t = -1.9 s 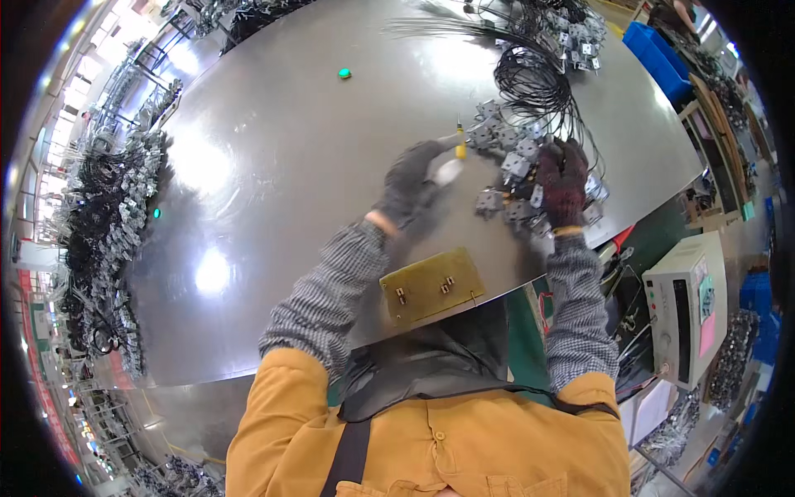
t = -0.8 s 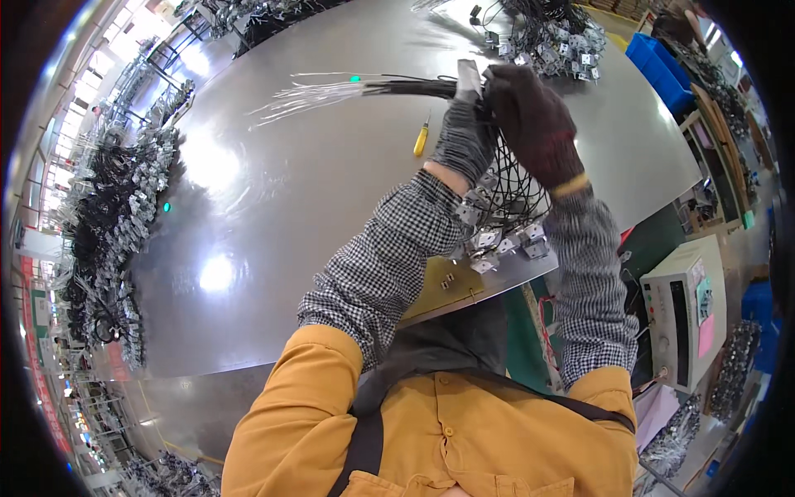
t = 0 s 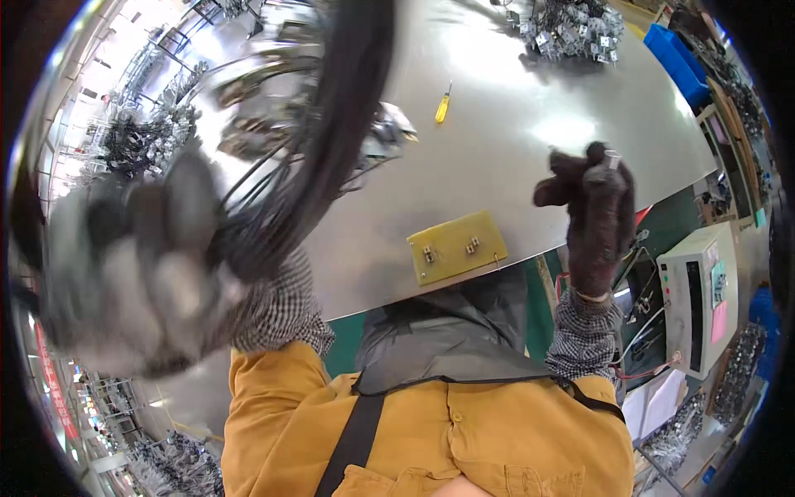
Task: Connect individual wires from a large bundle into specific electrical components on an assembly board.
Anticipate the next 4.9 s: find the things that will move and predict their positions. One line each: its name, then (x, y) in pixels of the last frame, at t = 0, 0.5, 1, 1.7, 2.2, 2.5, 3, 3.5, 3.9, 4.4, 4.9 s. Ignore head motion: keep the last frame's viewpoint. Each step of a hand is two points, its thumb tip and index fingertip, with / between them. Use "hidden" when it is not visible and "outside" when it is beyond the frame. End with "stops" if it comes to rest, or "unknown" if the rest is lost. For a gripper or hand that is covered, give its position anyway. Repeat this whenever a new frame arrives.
bundle of black wires with metal components: (292, 162) (247, 199) (203, 219) (369, 155) (359, 155) (349, 161) (340, 167) (340, 168) (344, 170) (351, 170) (351, 171)
small yellow-handled screwdriver: (443, 106) (443, 106) (443, 106) (467, 124) (449, 201) (441, 228) (450, 241) (451, 243) (465, 238) (463, 248) (476, 233)
small black knob: (609, 159) (514, 178) hidden hidden (506, 141) stops
left hand: (146, 194)/(172, 127) (186, 165)/(199, 147) (137, 215)/(152, 163) (389, 159)/(366, 130) (389, 224)/(374, 183) (328, 232)/(321, 209) (355, 249)/(335, 216) (361, 255)/(359, 230) (431, 248)/(416, 217) (438, 273)/(434, 238) (444, 240)/(430, 228)
right hand: (606, 171)/(588, 148) (518, 182)/(520, 168) (518, 147)/(530, 121) (470, 138)/(482, 132) (443, 207)/(443, 184) (434, 231)/(432, 206) (437, 245)/(441, 215) (440, 246)/(445, 218) (451, 240)/(458, 211) (446, 255)/(448, 230) (477, 244)/(471, 235)

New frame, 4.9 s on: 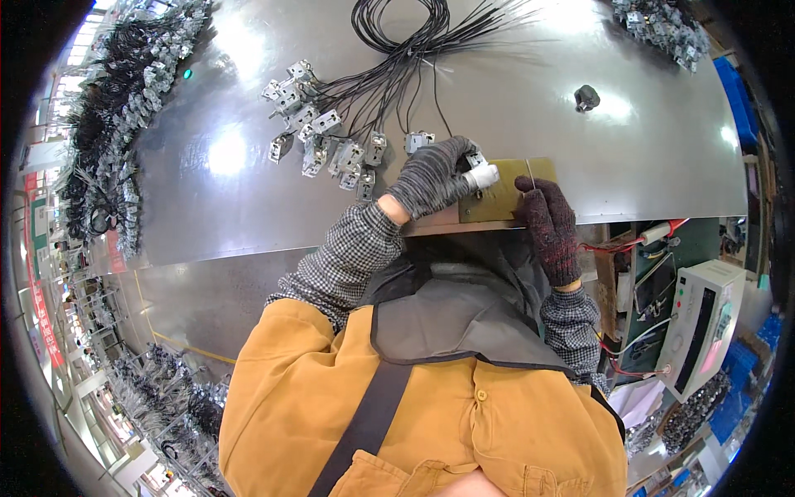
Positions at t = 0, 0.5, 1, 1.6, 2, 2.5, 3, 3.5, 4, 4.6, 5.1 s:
bundle of black wires with metal components: (394, 77) (393, 78) (393, 77) (392, 76) (394, 77) (411, 85) stops
small yellow-handled screwdriver: (533, 184) (517, 194) (524, 200) (528, 206) (481, 214) (526, 181) (514, 187) (520, 203) (526, 207) (533, 212) (517, 194)
left hand: (492, 181)/(474, 163) (501, 203)/(486, 173) (497, 210)/(496, 176) (503, 211)/(494, 166) (431, 163)/(428, 131) (482, 181)/(475, 165) (500, 204)/(487, 168) (504, 212)/(494, 172) (498, 210)/(499, 174) (501, 206)/(492, 167) (462, 233)/(482, 196)
right hand: (528, 195)/(521, 183) (524, 206)/(519, 188) (527, 212)/(521, 197) (528, 207)/(523, 195) (482, 226)/(476, 209) (527, 194)/(525, 176) (518, 203)/(514, 181) (524, 215)/(519, 199) (526, 212)/(521, 199) (524, 211)/(521, 197) (521, 202)/(517, 185)

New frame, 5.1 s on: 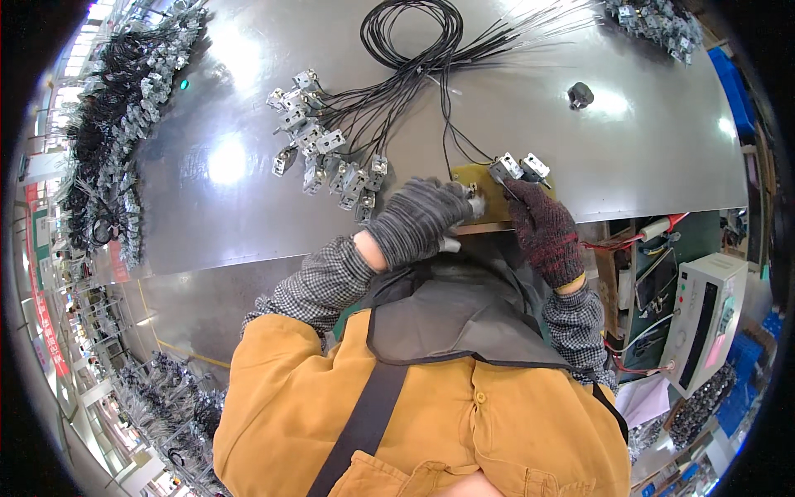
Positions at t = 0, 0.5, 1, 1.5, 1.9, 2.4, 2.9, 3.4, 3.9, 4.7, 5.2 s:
small yellow-handled screwdriver: (513, 195) (515, 182) hidden hidden hidden (507, 191) (468, 203) (483, 200) (533, 166) (513, 172) (531, 186)
left hand: (459, 235)/(478, 198) (493, 205)/(482, 168) (496, 212)/(489, 170) (491, 210)/(493, 169) (492, 211)/(491, 173) (475, 198)/(459, 146) (412, 170)/(413, 152) (447, 187)/(454, 157) (385, 168)/(390, 146) (452, 214)/(464, 170) (494, 191)/(475, 158)
right hand: (517, 203)/(512, 186) (518, 193)/(513, 176) (517, 213)/(510, 200) (518, 211)/(512, 199) (519, 210)/(512, 200) (512, 210)/(506, 195) (478, 215)/(470, 195) (467, 203)/(481, 166) (505, 168)/(513, 143) (482, 179)/(496, 152) (519, 197)/(521, 173)

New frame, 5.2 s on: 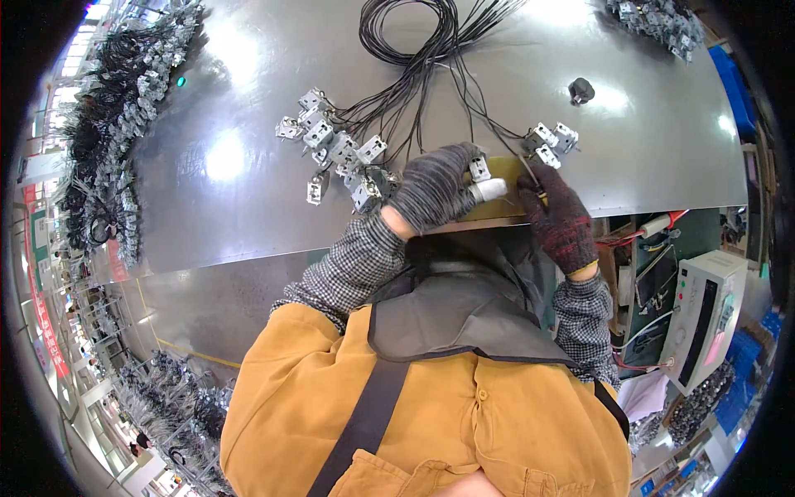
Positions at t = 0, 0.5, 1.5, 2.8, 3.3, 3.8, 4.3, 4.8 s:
small yellow-handled screwdriver: (535, 184) (518, 195) hidden (525, 193) (511, 200) (495, 207) (479, 214) (521, 190)
left hand: (500, 189)/(480, 155) (502, 214)/(489, 175) (496, 210)/(497, 173) (486, 203)/(483, 166) (498, 208)/(492, 172) (496, 207)/(496, 167) (458, 225)/(453, 186) (485, 203)/(481, 164)
right hand: (524, 194)/(525, 170) (522, 201)/(521, 182) (521, 208)/(518, 197) (530, 199)/(526, 187) (520, 211)/(514, 194) (519, 206)/(517, 196) (501, 226)/(494, 207) (524, 199)/(519, 181)

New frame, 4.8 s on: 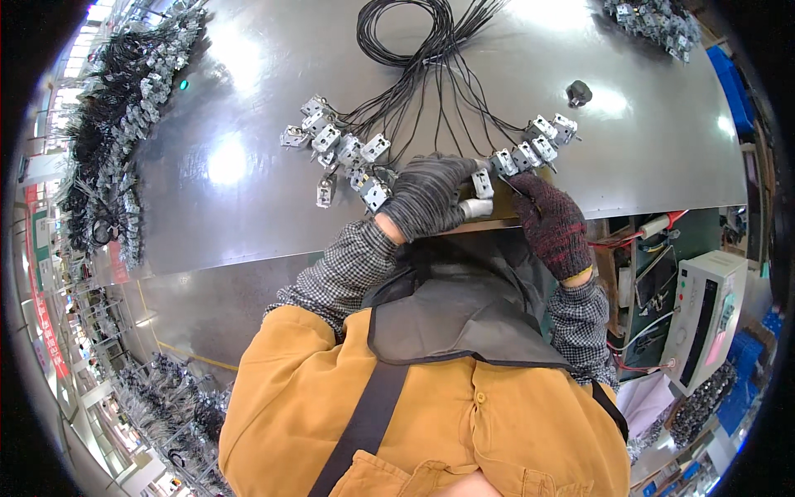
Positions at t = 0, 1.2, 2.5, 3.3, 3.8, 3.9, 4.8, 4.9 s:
small yellow-handled screwdriver: (518, 191) hidden hidden (482, 204) hidden hidden hidden hidden
left hand: (483, 205)/(479, 167) (480, 216)/(478, 164) (490, 207)/(482, 168) (419, 149)/(410, 119) (476, 184)/(471, 148) (475, 192)/(469, 156) (494, 215)/(479, 174) (497, 214)/(480, 172)
right hand: (522, 200)/(517, 183) (512, 212)/(507, 196) (508, 206)/(502, 191) (489, 214)/(484, 199) (505, 207)/(500, 187) (522, 196)/(518, 178) (508, 202)/(503, 186) (505, 203)/(500, 188)

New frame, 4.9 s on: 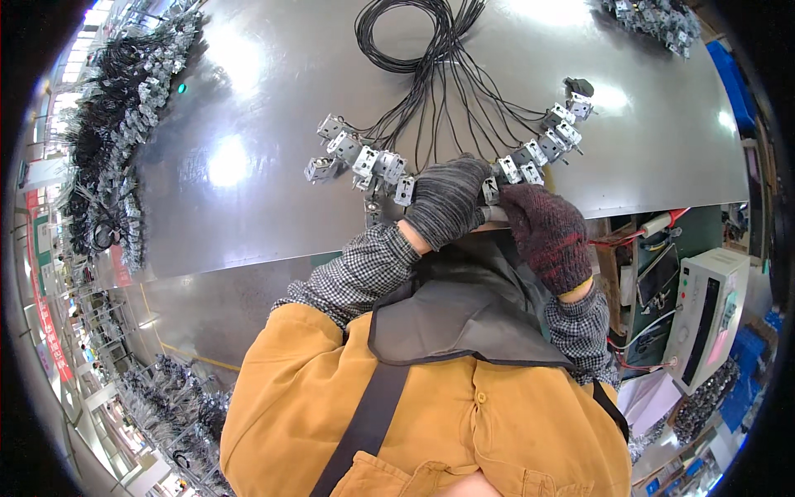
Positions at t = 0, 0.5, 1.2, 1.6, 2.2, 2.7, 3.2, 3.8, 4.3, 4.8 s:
small yellow-handled screwdriver: hidden hidden (499, 207) (504, 202) (512, 193) hidden hidden (519, 186) (516, 191) (513, 197)
left hand: (504, 217)/(488, 176) (505, 218)/(487, 176) (493, 187)/(489, 161) (477, 208)/(468, 179) (498, 210)/(486, 176) (499, 212)/(485, 177) (474, 206)/(469, 158) (496, 198)/(479, 171) (498, 210)/(487, 177) (494, 210)/(488, 174)
right hand: (512, 207)/(508, 193) (518, 212)/(511, 194) (505, 222)/(500, 206) (520, 201)/(515, 186) (518, 208)/(511, 188) (518, 210)/(510, 192) (518, 207)/(512, 190) (525, 197)/(521, 182) (520, 207)/(512, 190) (517, 206)/(511, 192)

